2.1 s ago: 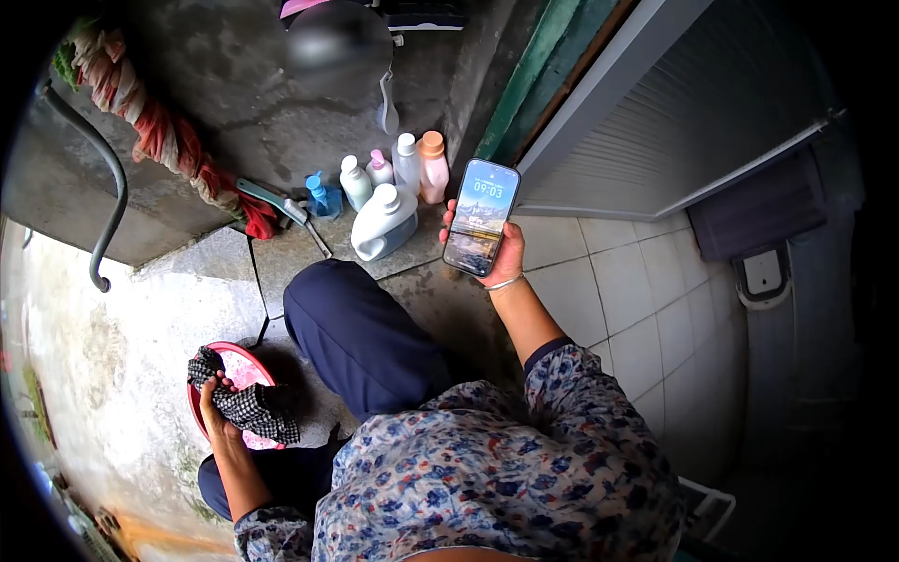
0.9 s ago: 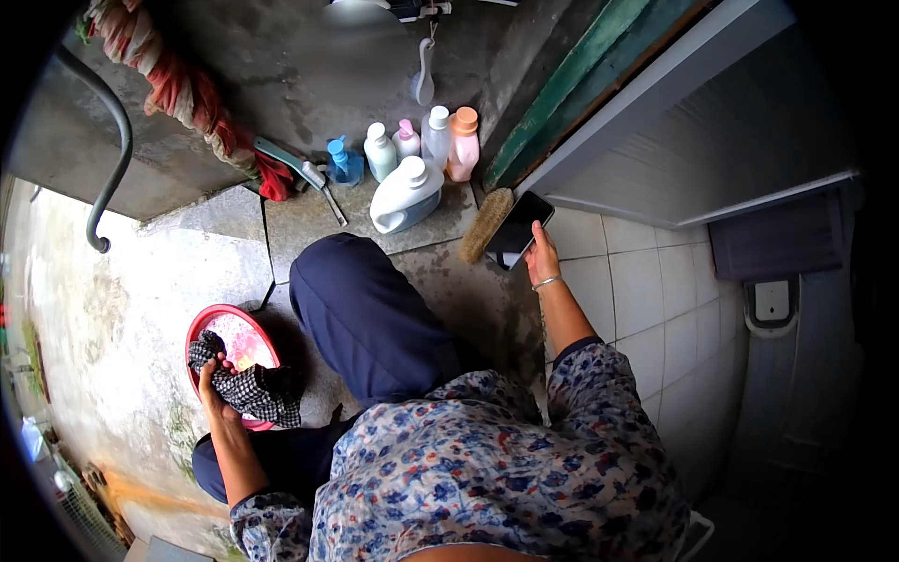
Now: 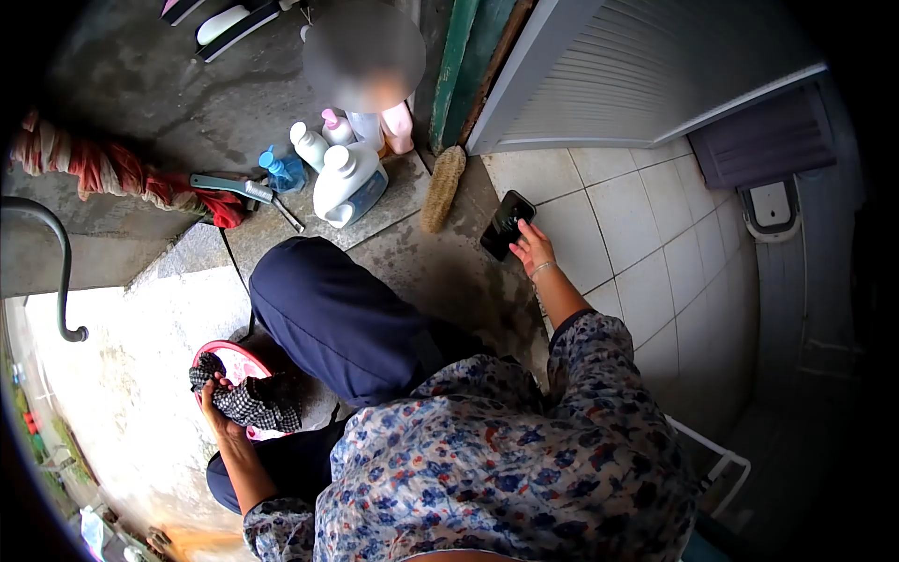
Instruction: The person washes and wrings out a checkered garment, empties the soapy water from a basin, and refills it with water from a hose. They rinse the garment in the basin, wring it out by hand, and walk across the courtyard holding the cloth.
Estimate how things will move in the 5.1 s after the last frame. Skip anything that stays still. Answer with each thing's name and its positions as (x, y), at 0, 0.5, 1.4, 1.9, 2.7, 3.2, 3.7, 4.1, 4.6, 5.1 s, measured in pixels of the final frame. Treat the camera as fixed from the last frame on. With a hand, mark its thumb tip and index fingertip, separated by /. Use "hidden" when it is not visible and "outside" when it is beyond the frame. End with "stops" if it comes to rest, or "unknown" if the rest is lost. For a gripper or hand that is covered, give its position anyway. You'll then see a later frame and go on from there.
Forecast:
black smartphone: (507, 225) (489, 151) (490, 154) (490, 154) hidden hidden hidden hidden hidden hidden
black and white checkered garment: (242, 400) (249, 423) (251, 435) (228, 461) (182, 499) (178, 477) hidden hidden hidden hidden
left hand: (209, 381)/(214, 375) (211, 405)/(218, 400) (207, 421)/(215, 413) (177, 463)/(194, 447) (180, 503)/(185, 495) (185, 467)/(190, 457) unknown
right hand: (521, 221)/(522, 220) (504, 153)/(508, 153) (508, 174)/(511, 166) (367, 201)/(361, 201) (166, 468)/(179, 468) (171, 497)/(170, 480) unknown

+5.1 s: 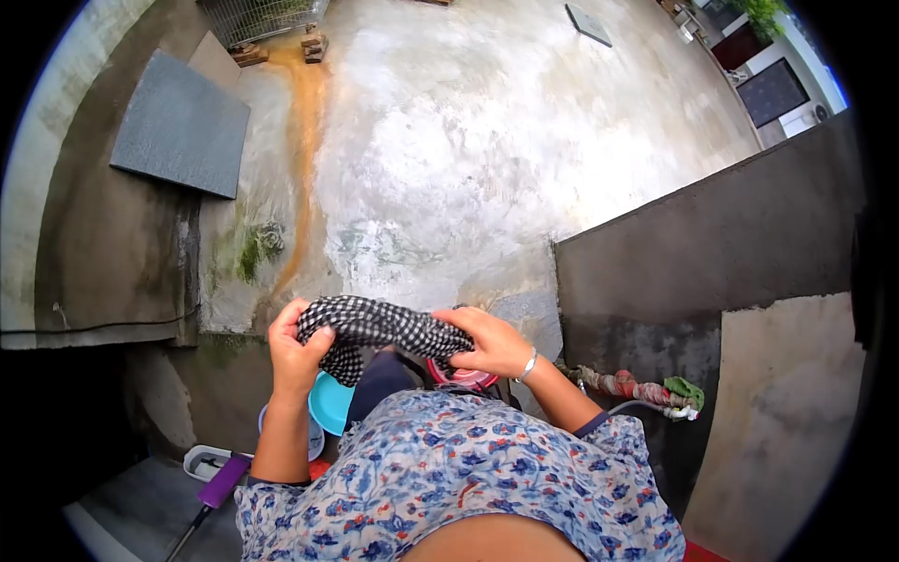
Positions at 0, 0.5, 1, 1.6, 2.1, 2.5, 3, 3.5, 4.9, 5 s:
black and white checkered garment: (377, 329) (359, 271) (362, 109) (582, 14) outside outside (657, 43) (656, 24) (656, 1) outside
left hand: (331, 328)/(324, 321) (278, 240)/(324, 262) (324, 75)/(346, 70) (581, 13)/(571, 5) outside outside (640, 26)/(638, 31) (655, 33)/(655, 39) outside outside
right hand: (457, 358)/(441, 317) (413, 275)/(373, 246) (402, 194)/(370, 162) (592, 67)/(584, 57) (618, 8)/(616, 4) (666, 7)/(665, 10) (692, 55)/(690, 55) (649, 12)/(647, 6) (678, 43)/(674, 49) (680, 41)/(676, 47)

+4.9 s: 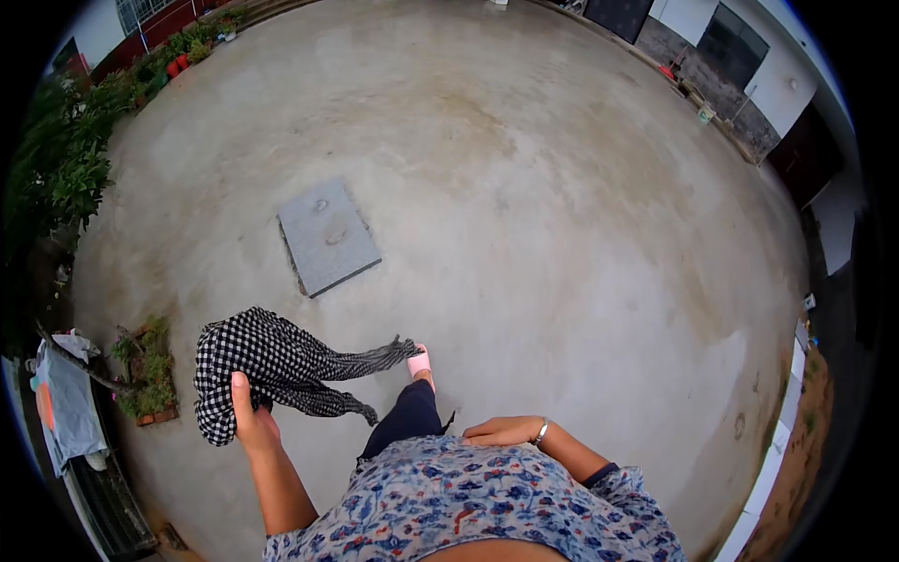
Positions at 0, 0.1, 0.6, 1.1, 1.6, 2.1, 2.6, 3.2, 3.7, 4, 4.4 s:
black and white checkered garment: (274, 365) (281, 292) (340, 118) (387, 77) (307, 78) (268, 68) (302, 61) outside (309, 37) (301, 31) (294, 30)
left hand: (237, 367)/(237, 344) (260, 301)/(256, 283) (333, 119)/(323, 117) (371, 68)/(352, 72) (314, 78)/(300, 81) (267, 67)/(260, 69) (295, 58)/(286, 63) outside (303, 34)/(294, 37) stops
right hand: (467, 435)/(465, 443) (474, 381)/(473, 396) (483, 215)/(476, 236) (494, 127)/(488, 139) (444, 147)/(446, 151) (440, 155)/(444, 161) (390, 93)/(391, 96) (455, 74)/(458, 80) (390, 71)/(391, 75) (368, 68)/(367, 72) (434, 92)/(437, 97)

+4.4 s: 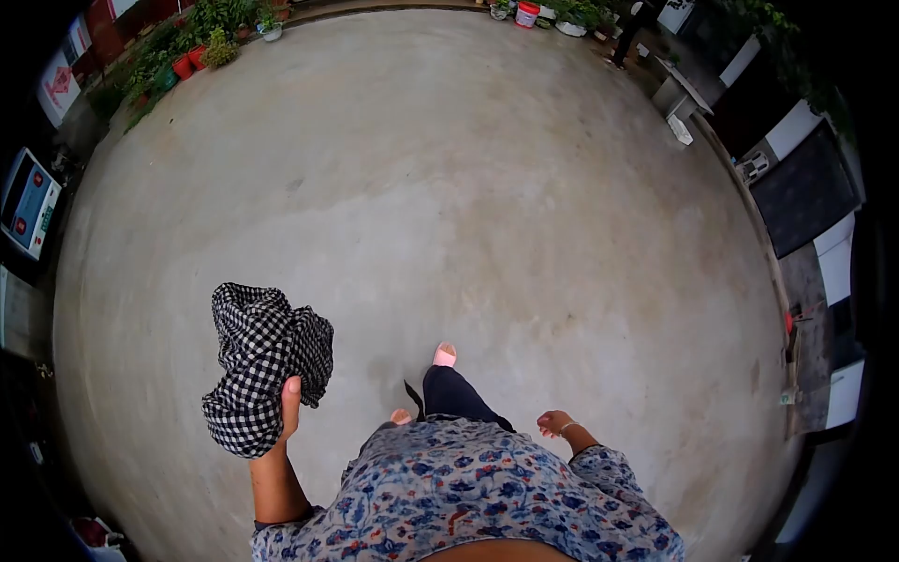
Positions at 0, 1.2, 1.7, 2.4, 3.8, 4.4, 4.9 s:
black and white checkered garment: (264, 361) (386, 242) (423, 136) (371, 35) outside outside outside
left hand: (289, 380)/(269, 353) (314, 274)/(330, 267) (362, 132)/(404, 133) (328, 20)/(339, 15) outside outside outside
right hand: (536, 421)/(535, 424) (442, 244)/(422, 214) (458, 147)/(424, 132) (413, 60)/(400, 60) (412, 2)/(400, 5) outside outside

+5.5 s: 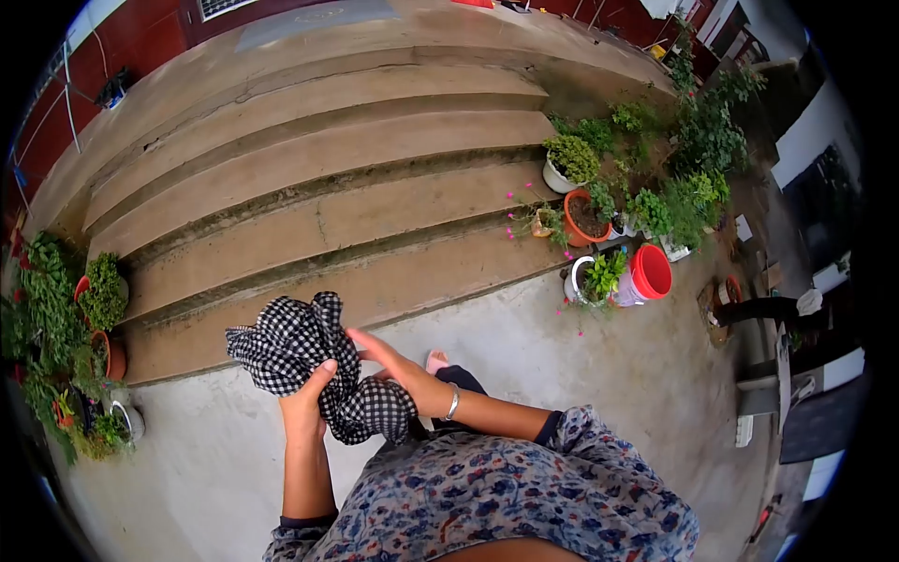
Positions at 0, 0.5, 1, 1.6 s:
black and white checkered garment: (316, 365) (366, 124) (385, 49) outside
left hand: (331, 371)/(312, 345) (389, 117)/(383, 109) (398, 39)/(392, 41) outside
right hand: (374, 394)/(351, 336) (391, 151)/(390, 129) (400, 60)/(400, 54) outside

